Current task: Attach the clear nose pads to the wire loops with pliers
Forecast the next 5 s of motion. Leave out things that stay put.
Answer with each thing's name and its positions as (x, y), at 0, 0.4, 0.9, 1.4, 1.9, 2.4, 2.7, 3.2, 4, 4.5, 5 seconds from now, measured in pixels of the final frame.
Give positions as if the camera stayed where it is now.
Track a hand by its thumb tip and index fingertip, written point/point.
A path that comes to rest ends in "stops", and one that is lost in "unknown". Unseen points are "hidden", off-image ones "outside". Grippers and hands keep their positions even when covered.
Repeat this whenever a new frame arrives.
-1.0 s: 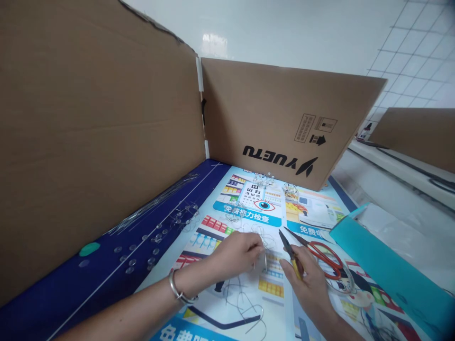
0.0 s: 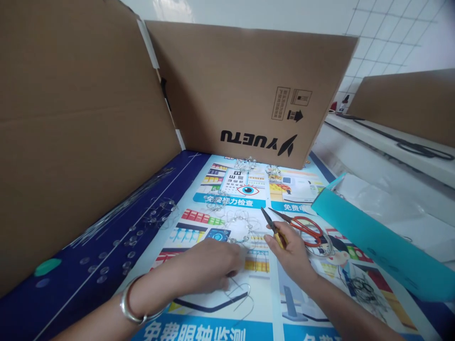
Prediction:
yellow-handled pliers: (275, 230) (273, 233) (271, 233) (267, 241) (266, 247) (265, 246) (263, 245) (263, 248) (273, 240) (266, 246) (267, 241)
thin wire loop with clear pads: hidden hidden (230, 284) (235, 268) (246, 244) (257, 256) hidden hidden (260, 257) (259, 253) (238, 226)
left hand: (228, 280)/(231, 279) (224, 279)/(224, 284) (221, 282)/(218, 291) (234, 264)/(235, 264) (250, 242)/(246, 242) (255, 260)/(254, 259) (263, 273)/(256, 264) (258, 263)/(259, 270) (262, 249)/(258, 257) (257, 246)/(253, 251) (236, 208)/(234, 218)
right hand: (268, 237)/(270, 227) (267, 239)/(267, 229) (265, 241)/(266, 228) (262, 251)/(261, 238) (260, 259)/(258, 258) (260, 252)/(265, 265) (260, 255)/(261, 262) (262, 261)/(262, 262) (264, 247)/(262, 248) (258, 254)/(258, 260) (269, 245)/(268, 231)

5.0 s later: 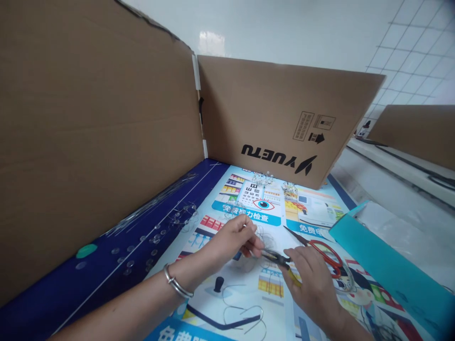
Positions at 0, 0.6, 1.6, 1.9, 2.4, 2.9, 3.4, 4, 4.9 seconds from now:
yellow-handled pliers: (284, 262) (283, 263) (282, 263) (282, 263) (279, 265) (280, 269) (282, 270) (276, 270) (273, 270)
thin wire loop with clear pads: (259, 242) (258, 244) (259, 245) (259, 244) (258, 244) (259, 246) (260, 246) (256, 251) (257, 252)
left hand: (259, 223)/(254, 233) (259, 229)/(254, 236) (260, 233)/(255, 238) (259, 230)/(253, 237) (259, 229)/(254, 235) (262, 234)/(256, 238) (263, 237)/(256, 239) (256, 236)/(257, 241) (257, 242)/(260, 249)
right hand: (285, 267)/(285, 252) (293, 264)/(287, 252) (295, 264)/(287, 255) (293, 265)/(286, 255) (291, 266)/(285, 259) (287, 273)/(283, 269) (286, 276)/(282, 269) (290, 272)/(283, 260) (291, 274)/(281, 261)

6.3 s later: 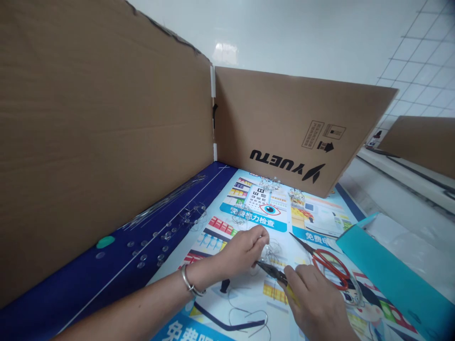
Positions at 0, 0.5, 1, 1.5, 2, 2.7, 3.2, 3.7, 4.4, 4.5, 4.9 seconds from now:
yellow-handled pliers: (279, 276) (279, 282) (279, 280) (299, 264) (296, 262) (293, 262) (289, 269) (281, 283) (290, 278) (284, 283) (284, 271)
thin wire loop with clear pads: (264, 254) (266, 258) (266, 257) (284, 268) (284, 273) hidden hidden hidden hidden hidden hidden
thin wire loop with clear pads: hidden hidden hidden hidden hidden (254, 271) (263, 260) (270, 276) (278, 275) (274, 269) (263, 250)
left hand: (266, 237)/(266, 247) (270, 245)/(269, 253) (267, 243)/(268, 249) (277, 266)/(276, 274) (275, 275)/(276, 279) (238, 284)/(236, 292) (252, 267)/(254, 270) (264, 278)/(272, 287) (278, 268)/(279, 277) (275, 263)/(275, 272) (259, 233)/(256, 245)
right hand: (291, 283)/(285, 271) (284, 291)/(281, 282) (284, 286)/(281, 276) (294, 268)/(295, 256) (292, 266)/(292, 257) (290, 269)/(290, 259) (287, 277)/(285, 265) (276, 290)/(279, 292) (281, 286)/(283, 292) (278, 289)/(278, 295) (290, 276)/(289, 264)

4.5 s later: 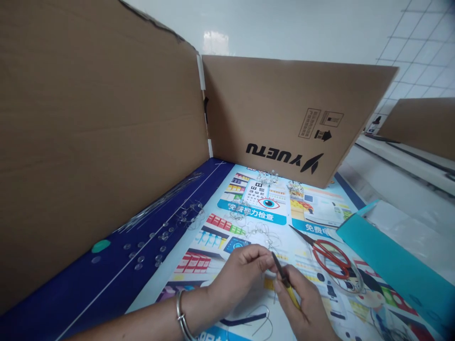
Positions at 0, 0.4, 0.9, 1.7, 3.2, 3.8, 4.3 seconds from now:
yellow-handled pliers: (284, 277) (284, 264) (283, 265) (282, 268) (282, 270) (273, 275) (271, 277)
thin wire loop with clear pads: (273, 263) (261, 245) (262, 248) (262, 251) (262, 251) (263, 264) (262, 268)
left hand: (274, 258)/(274, 267) (257, 228)/(254, 240) (262, 234)/(256, 247) (261, 238)/(258, 255) (262, 242)/(260, 256) (266, 244)/(271, 252) (269, 247)/(272, 256)
right hand: (278, 283)/(279, 288) (290, 269)/(288, 257) (293, 268)/(288, 257) (296, 269)/(287, 259) (289, 276)/(286, 267) (289, 276)/(281, 265) (289, 278)/(279, 267)

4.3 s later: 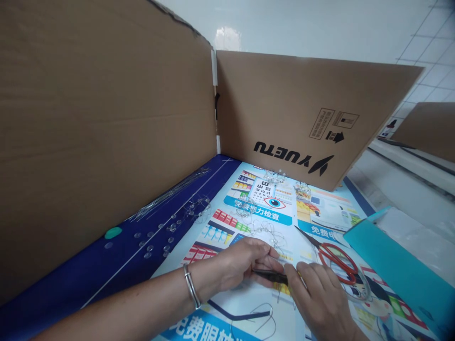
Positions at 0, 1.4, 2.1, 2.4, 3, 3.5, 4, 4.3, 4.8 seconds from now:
yellow-handled pliers: (277, 277) (275, 284) (277, 286) (282, 272) (285, 266) (287, 268) (282, 272) stops
thin wire loop with clear pads: (269, 267) hidden hidden (271, 251) (269, 246) (269, 246) (266, 254) (264, 257) (262, 260)
left hand: (277, 247)/(279, 256) (279, 255)/(284, 267) (278, 259)/(284, 271) (271, 238)/(274, 251) (267, 244)/(276, 243) (268, 244)/(276, 245) (271, 245)/(278, 249) (275, 245)/(280, 253) (273, 239)/(280, 251)
right hand: (295, 279)/(286, 268) (289, 290)/(281, 279) (281, 292)/(280, 286) (284, 281)/(284, 267) (285, 274)/(285, 266) (284, 275)/(285, 271) (283, 279)/(281, 274) (282, 281)/(280, 276) (281, 281)/(279, 277)

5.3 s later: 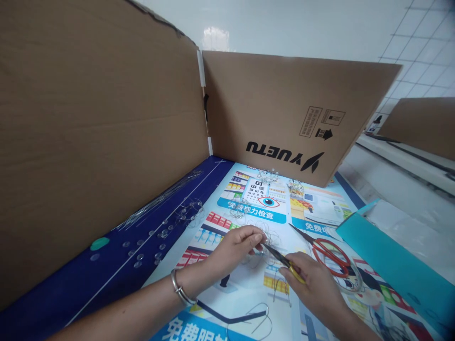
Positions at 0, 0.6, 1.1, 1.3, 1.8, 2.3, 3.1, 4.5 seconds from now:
yellow-handled pliers: (287, 262) (288, 258) (296, 251) (295, 251) (295, 252) (294, 252) (294, 253) (283, 268)
thin wire loop with clear pads: (262, 242) (262, 244) (273, 272) (272, 273) (271, 269) (277, 278) hidden hidden
bent thin wire: (259, 324) (259, 324) (259, 324) (259, 324) (259, 324) (259, 324) hidden (268, 276)
left hand: (263, 235)/(267, 242) (261, 236)/(262, 239) (263, 267)/(267, 273) (262, 270)/(263, 276) (263, 270)/(265, 269) (272, 277)/(271, 276) (244, 318)/(254, 326) (261, 266)/(263, 270)
right hand: (285, 267)/(286, 267) (286, 264)/(287, 257) (291, 255)/(291, 250) (290, 256)/(290, 250) (289, 257)/(289, 250) (289, 258)/(290, 251) (289, 258)/(288, 251) (270, 289)/(272, 275)

